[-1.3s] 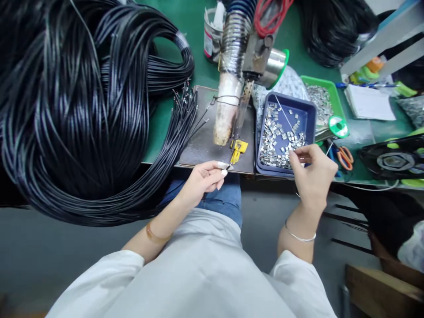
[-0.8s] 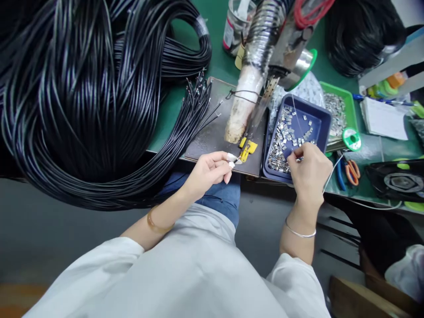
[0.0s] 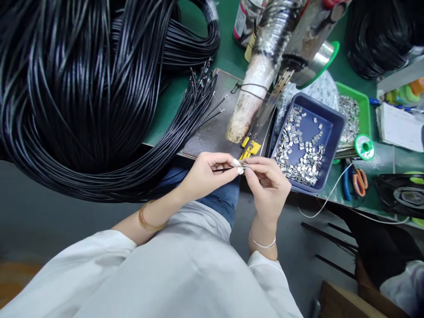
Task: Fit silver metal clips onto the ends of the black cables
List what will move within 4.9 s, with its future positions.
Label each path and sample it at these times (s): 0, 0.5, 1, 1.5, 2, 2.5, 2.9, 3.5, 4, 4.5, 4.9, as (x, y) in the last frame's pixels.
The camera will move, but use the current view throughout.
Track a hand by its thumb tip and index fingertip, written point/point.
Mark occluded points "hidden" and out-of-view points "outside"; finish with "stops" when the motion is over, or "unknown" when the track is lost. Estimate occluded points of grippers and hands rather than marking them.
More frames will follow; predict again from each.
black cable: (223, 167) (225, 168) (222, 174) (224, 164) (223, 161) (224, 155) (224, 154) (224, 156) (224, 154) (224, 155) (229, 166)
silver metal clip: (244, 166) (244, 169) (240, 177) (241, 169) (242, 163) (242, 156) (241, 151) (243, 157) (241, 153) (241, 156) (245, 167)
silver solder wire: (327, 201) (325, 199) (324, 197) (324, 195) (323, 195) (322, 191) (320, 191) (322, 190) (322, 189) (322, 188) (322, 191)
left hand: (247, 174)/(242, 173) (249, 174)/(239, 179) (246, 187)/(237, 185) (244, 170)/(237, 173) (243, 165)/(241, 168) (242, 159)/(241, 161) (242, 155)/(241, 158) (241, 161)/(237, 164) (244, 158)/(239, 159) (243, 158)/(240, 158) (238, 168)/(237, 171)
right hand: (247, 169)/(245, 168) (247, 171)/(245, 170) (242, 178)/(242, 177) (251, 176)/(253, 178) (255, 174)/(254, 173) (245, 166)/(246, 168) (245, 163)/(247, 163) (245, 166)/(247, 166) (244, 162)/(246, 162) (243, 166)/(246, 166) (250, 161)/(254, 163)

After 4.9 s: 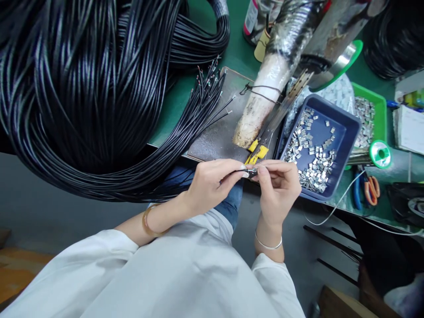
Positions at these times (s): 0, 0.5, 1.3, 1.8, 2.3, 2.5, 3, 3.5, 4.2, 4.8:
black cable: (235, 171) (229, 164) (230, 170) (228, 171) (231, 162) (231, 161) (229, 162) (228, 163) hidden hidden
silver metal clip: (252, 172) (248, 165) (253, 164) (253, 165) (251, 158) (252, 158) (250, 160) (250, 163) hidden hidden
silver solder wire: (337, 205) (335, 205) (338, 203) (334, 207) (335, 202) (335, 200) (337, 203) (338, 203) (362, 176) (348, 202)
left hand: (245, 174)/(244, 177) (248, 168)/(249, 170) (250, 171)/(252, 175) (244, 171)/(250, 171) (250, 165)/(254, 165) (251, 164)/(255, 164) (251, 165)/(251, 167) (252, 168)/(247, 169) (208, 154)/(210, 144) (186, 158)/(187, 138)
right hand: (258, 167)/(262, 169) (251, 171)/(252, 171) (261, 176)/(263, 172) (278, 180)/(281, 175) (253, 167)/(255, 168) (252, 167)/(254, 167) (253, 169)/(254, 169) (251, 172)/(254, 173) (294, 166)/(298, 169) (298, 158)/(302, 163)

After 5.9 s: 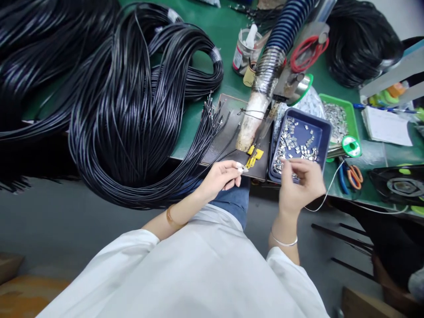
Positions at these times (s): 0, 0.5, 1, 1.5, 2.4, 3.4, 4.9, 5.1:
black cable: (231, 170) (235, 169) (236, 173) (241, 178) (236, 165) (236, 161) stops
silver metal clip: (284, 160) (252, 169) (251, 170) (256, 177) (251, 168) (250, 159) stops
left hand: (246, 170)/(243, 171) (251, 171)/(244, 178) (255, 176)/(249, 176) (258, 178)/(252, 185) (256, 169)/(248, 170) (253, 162)/(250, 161) (253, 166)/(249, 166) (253, 162)/(250, 164)
right hand: (285, 164)/(285, 167) (257, 170)/(256, 170) (254, 171)/(252, 171) (259, 175)/(258, 177) (261, 171)/(261, 171) (254, 166)/(253, 165) stops

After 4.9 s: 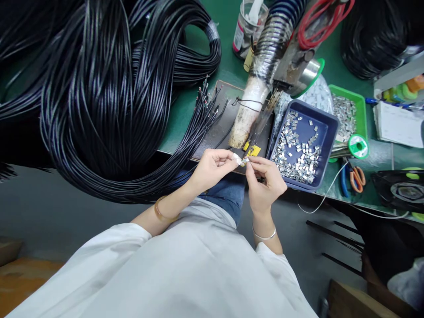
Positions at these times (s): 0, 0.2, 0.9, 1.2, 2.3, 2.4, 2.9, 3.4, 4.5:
black cable: hidden hidden hidden hidden hidden hidden hidden (215, 147) (225, 168)
black cable: hidden hidden hidden hidden hidden hidden hidden (216, 120) (238, 161)
silver solder wire: (327, 193) (326, 193) (326, 191) (325, 192) (324, 191) (324, 192) (326, 193) (339, 171) (325, 202)
left hand: (246, 166)/(242, 165) (246, 162)/(243, 163) (241, 162)/(244, 159) (240, 165)/(244, 162) (243, 161)/(243, 161) (243, 161)/(244, 161) (240, 163)/(240, 167) (217, 155)/(217, 145) (245, 177)/(235, 171)
right hand: (247, 165)/(247, 166) (247, 164)/(246, 164) (244, 164)/(244, 164) (256, 168)/(255, 166) (247, 166)/(248, 167) (247, 166)/(248, 168) (251, 169)/(253, 170) (295, 160)/(295, 163) (249, 170)/(247, 170)

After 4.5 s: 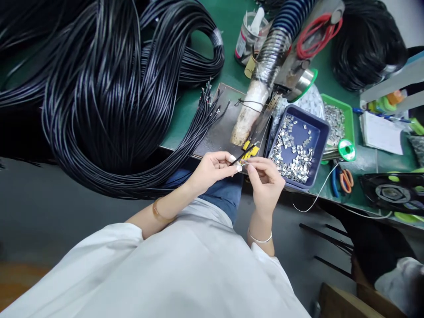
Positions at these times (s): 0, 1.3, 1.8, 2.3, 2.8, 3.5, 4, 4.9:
black cable: (239, 157) (234, 152) (232, 147) (236, 147) (236, 147) (235, 146) stops
silver metal clip: (244, 164) (242, 164) (243, 158) (245, 155) (245, 156) (243, 160) (244, 160) (245, 155)
left hand: (246, 172)/(236, 167) (245, 166)/(240, 165) (245, 159)/(237, 163) (243, 158)/(243, 160) (242, 158)/(246, 159) (244, 161)/(244, 162) (243, 161)/(241, 164) (245, 157)/(243, 158)
right hand: (249, 167)/(247, 167) (253, 169)/(253, 166) (246, 167)/(247, 168) (246, 163)/(246, 163) (246, 162)/(246, 161) (247, 165)/(248, 165) (255, 167)/(256, 164) (247, 165)/(248, 166)

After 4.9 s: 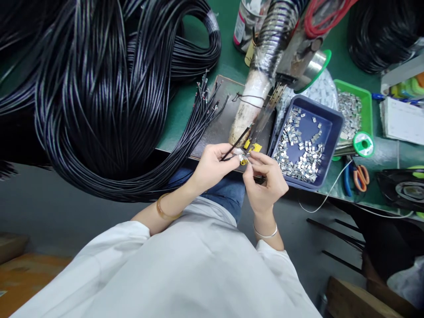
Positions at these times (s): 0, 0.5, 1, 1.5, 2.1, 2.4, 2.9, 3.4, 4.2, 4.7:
black cable: (228, 158) (226, 165) (226, 168) (227, 165) (230, 161) (227, 164) hidden hidden hidden hidden
black cable: (235, 144) (236, 150) (237, 159) (237, 154) (242, 151) (237, 150) (242, 186) (237, 173) (226, 167) (227, 171)
silver metal clip: (244, 156) (242, 164) (242, 170) (242, 163) (248, 155) (243, 161) hidden hidden hidden hidden
silver metal clip: hidden hidden hidden hidden hidden hidden hidden (290, 142) (244, 166) (246, 170)
silver solder wire: (328, 195) (327, 196) (324, 198) (325, 195) (326, 193) (327, 194) (342, 174) (329, 196) (329, 203) (331, 201)
left hand: (244, 159)/(243, 159) (242, 167)/(237, 166) (242, 172)/(242, 171) (241, 166)/(240, 168) (241, 162)/(245, 163) (238, 162)/(237, 169) (235, 190)/(231, 195) (252, 178)/(250, 176) (247, 172)/(240, 172) (248, 174)/(244, 177)
right hand: (247, 167)/(248, 169) (248, 169)/(248, 170) (246, 172)/(247, 173) (248, 166)/(247, 166) (247, 164)/(247, 161) (244, 169)/(245, 170) (325, 189)/(328, 186) (292, 141)/(295, 147) (250, 168)/(248, 168) (248, 170)/(246, 169)

